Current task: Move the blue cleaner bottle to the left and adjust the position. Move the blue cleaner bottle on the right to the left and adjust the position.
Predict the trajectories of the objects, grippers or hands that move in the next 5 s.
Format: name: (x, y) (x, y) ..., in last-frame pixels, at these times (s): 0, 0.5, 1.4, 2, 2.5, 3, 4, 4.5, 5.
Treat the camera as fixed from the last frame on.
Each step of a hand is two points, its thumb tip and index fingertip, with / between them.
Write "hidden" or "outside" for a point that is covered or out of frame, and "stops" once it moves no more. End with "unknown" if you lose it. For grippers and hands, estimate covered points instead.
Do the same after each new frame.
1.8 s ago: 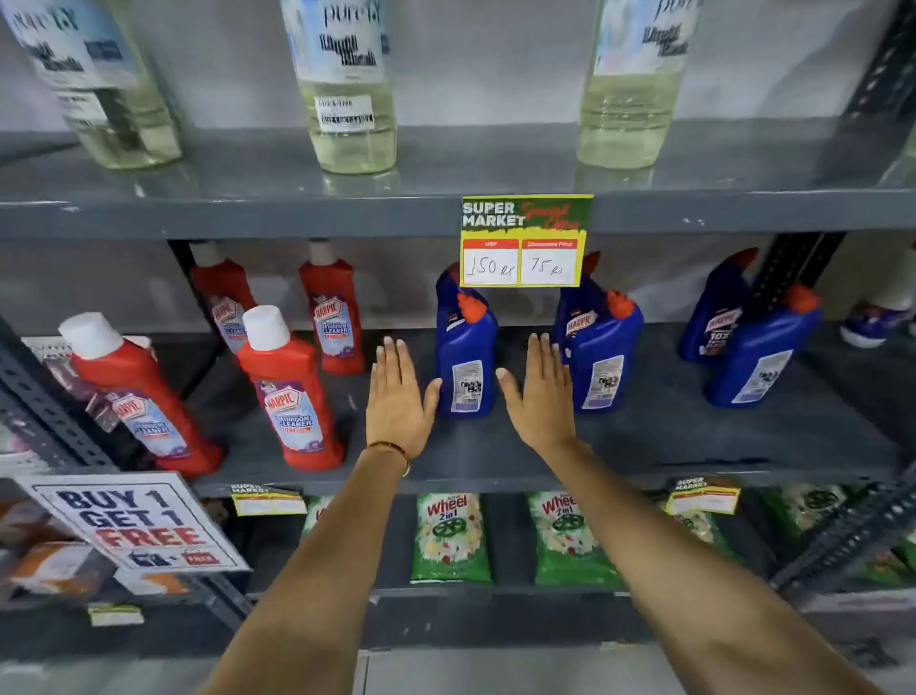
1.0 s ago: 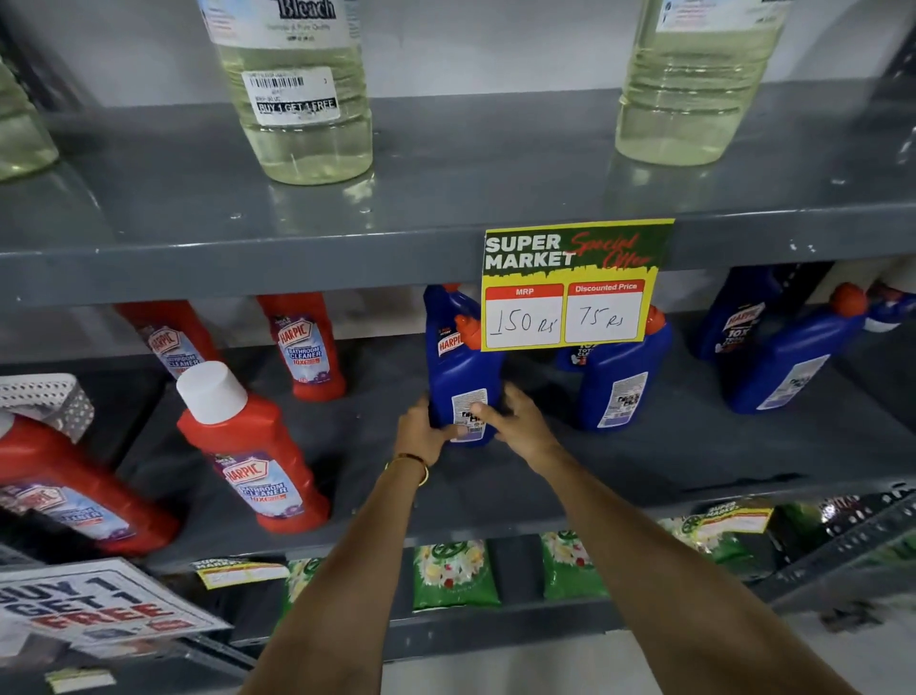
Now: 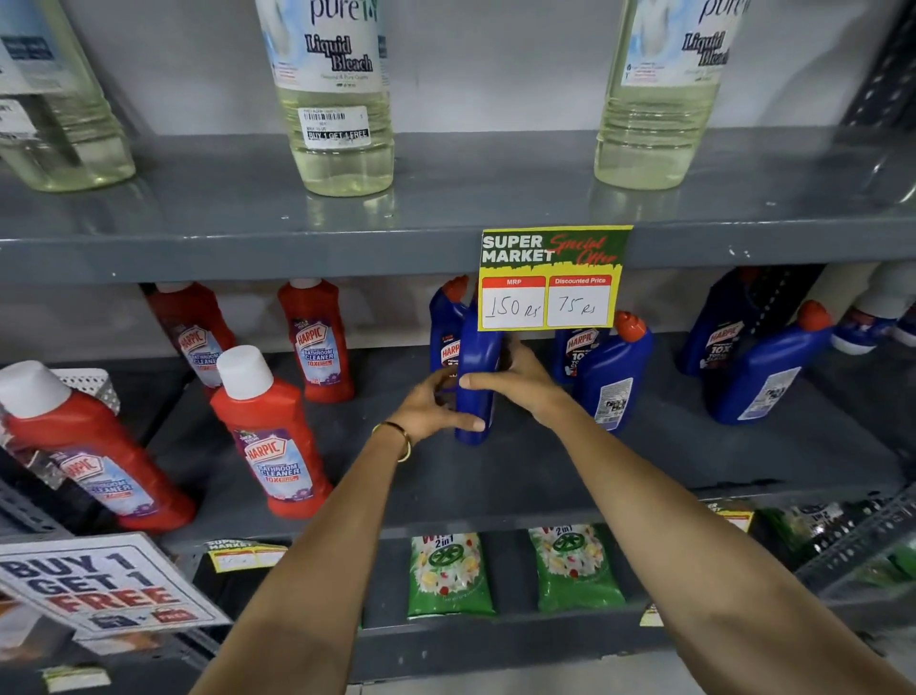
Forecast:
blue Harpic cleaner bottle: (478, 370) (468, 366) (464, 388) (465, 385) (463, 393) stops
blue Harpic cleaner bottle: (613, 375) (613, 375) (613, 375) (613, 375) (613, 375) (608, 376) (644, 359) (612, 373) (611, 377)
left hand: (483, 426)/(467, 378) (503, 409)/(457, 381) (461, 425)/(439, 412) (470, 420)/(449, 412) (597, 425)/(559, 395) (611, 419)/(579, 392) (670, 419)/(650, 383) (637, 410)/(590, 388) (616, 407)/(584, 395)
right hand: (457, 382)/(475, 340) (456, 383)/(460, 347) (469, 398)/(471, 360) (538, 420)/(562, 397) (628, 391)/(654, 378) (620, 391)/(614, 377) (638, 379)/(625, 338) (630, 380)/(617, 347) (632, 380)/(616, 347)

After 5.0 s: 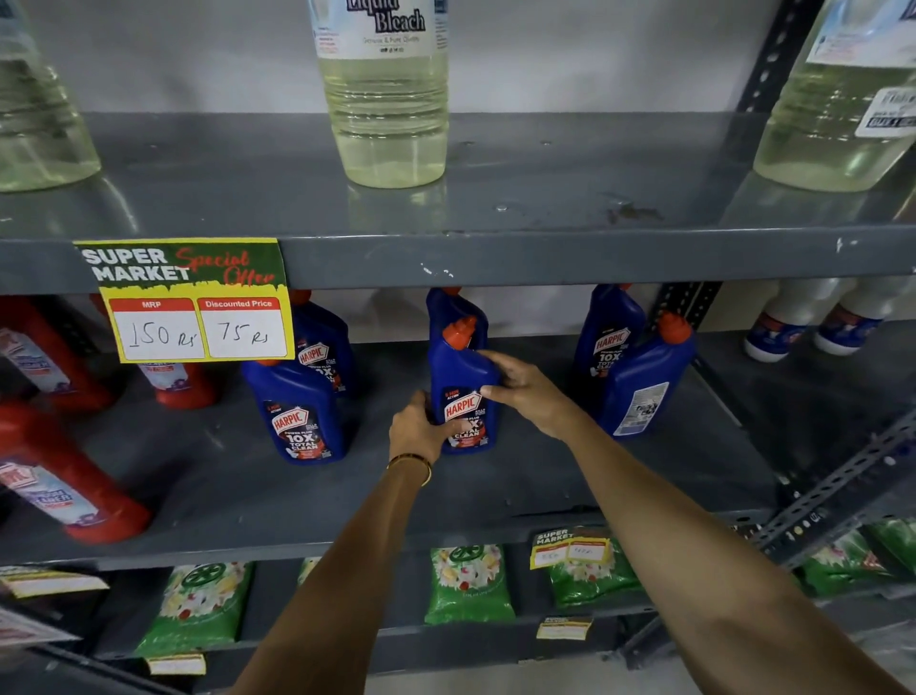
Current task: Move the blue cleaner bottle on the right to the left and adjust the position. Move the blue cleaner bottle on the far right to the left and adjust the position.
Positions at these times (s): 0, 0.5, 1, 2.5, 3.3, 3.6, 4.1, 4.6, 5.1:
blue Harpic cleaner bottle: (644, 380) (644, 380) (639, 379) (663, 365) (646, 379) (644, 381) (638, 384) (633, 388) (663, 435)
left hand: (469, 423)/(441, 408) (459, 424)/(432, 411) (565, 447)/(535, 423) (688, 423)/(637, 363) (681, 415)/(620, 401) (668, 420)/(616, 403) (641, 435)/(617, 415) (634, 438)/(610, 421) (653, 489)/(624, 464)
right hand: (479, 394)/(472, 357) (482, 403)/(491, 365) (630, 400)/(651, 388) (663, 354)/(659, 337) (657, 376)/(644, 338) (659, 381)/(647, 343) (661, 427)/(654, 402) (647, 446)/(643, 422) (672, 493)/(671, 472)

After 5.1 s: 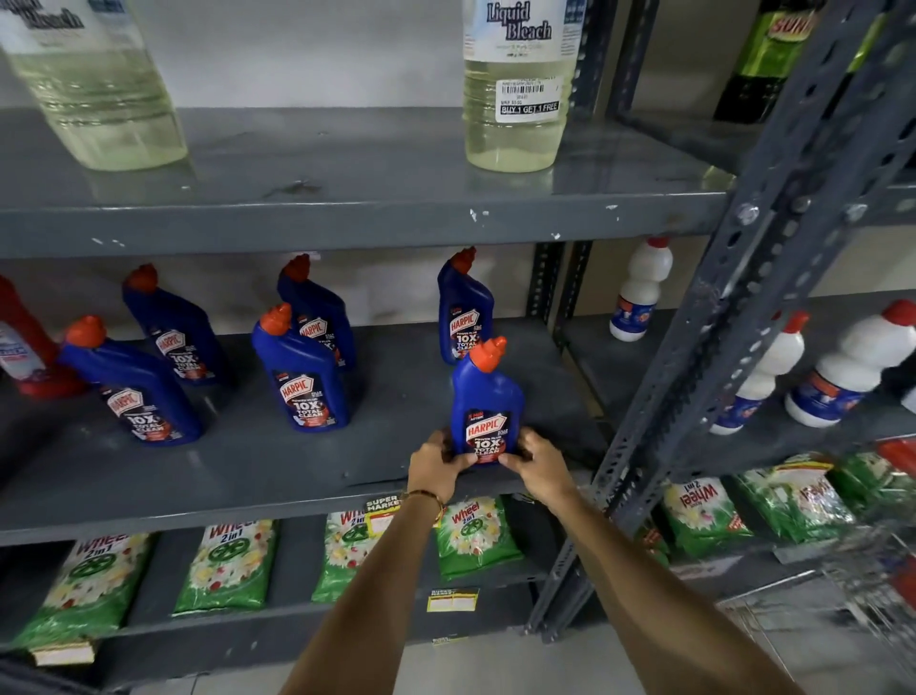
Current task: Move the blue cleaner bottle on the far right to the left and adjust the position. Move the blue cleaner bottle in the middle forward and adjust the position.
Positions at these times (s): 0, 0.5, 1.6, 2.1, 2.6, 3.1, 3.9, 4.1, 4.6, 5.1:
blue Harpic cleaner bottle: (299, 373) (299, 373) (299, 373) (302, 372) (304, 371) (293, 407) (295, 414) (296, 418) stops
left hand: (475, 455)/(457, 435) (472, 458)/(458, 442) (310, 456)/(296, 450) (286, 414)/(269, 398) (297, 402)/(294, 388) (284, 441)/(284, 428) (285, 457)/(282, 437) (287, 460)/(282, 441) (285, 464)/(281, 445) (214, 465)/(211, 450)
right hand: (498, 460)/(506, 441) (501, 458)/(508, 442) (366, 464)/(385, 461) (315, 415)/(350, 396) (311, 401)/(331, 382) (302, 439)/(326, 420) (302, 446)/(323, 426) (303, 451)/(321, 428) (301, 453)/(319, 433) (289, 470)/(335, 463)

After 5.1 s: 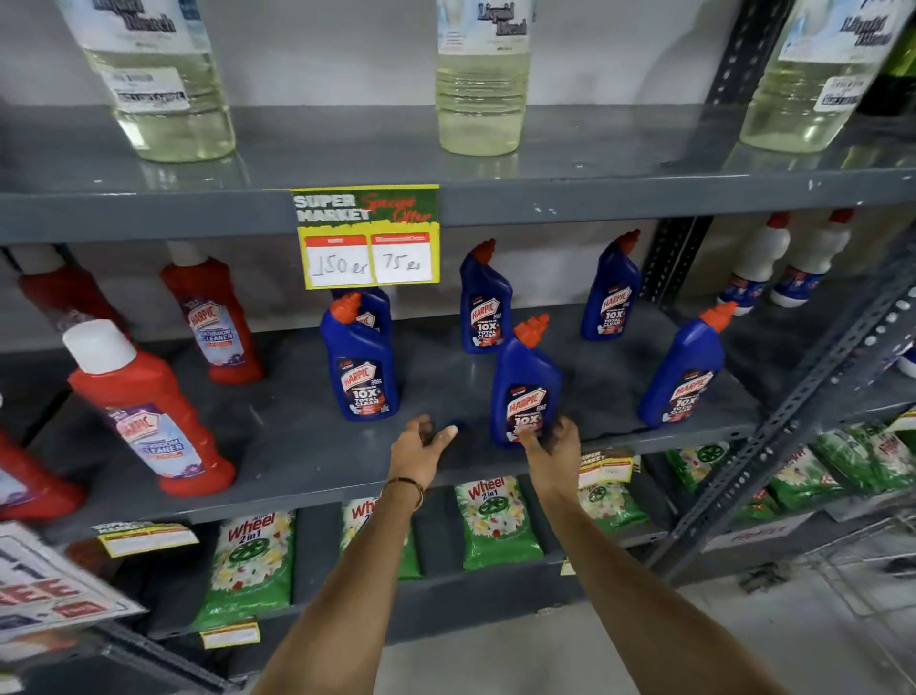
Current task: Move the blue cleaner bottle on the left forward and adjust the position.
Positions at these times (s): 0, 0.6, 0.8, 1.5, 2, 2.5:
blue Harpic cleaner bottle: (359, 361) (359, 361) (359, 361) (361, 371) (362, 399) (362, 404)
left hand: (452, 428)/(429, 418) (348, 420)/(335, 413) (347, 405)/(329, 391) (357, 409)/(347, 393) (359, 442)/(348, 422) (358, 447)/(345, 429)
right hand: (520, 429)/(547, 424) (405, 419)/(438, 417) (388, 407)/(418, 397) (381, 403)/(391, 396) (385, 435)/(392, 434) (385, 440)/(394, 441)

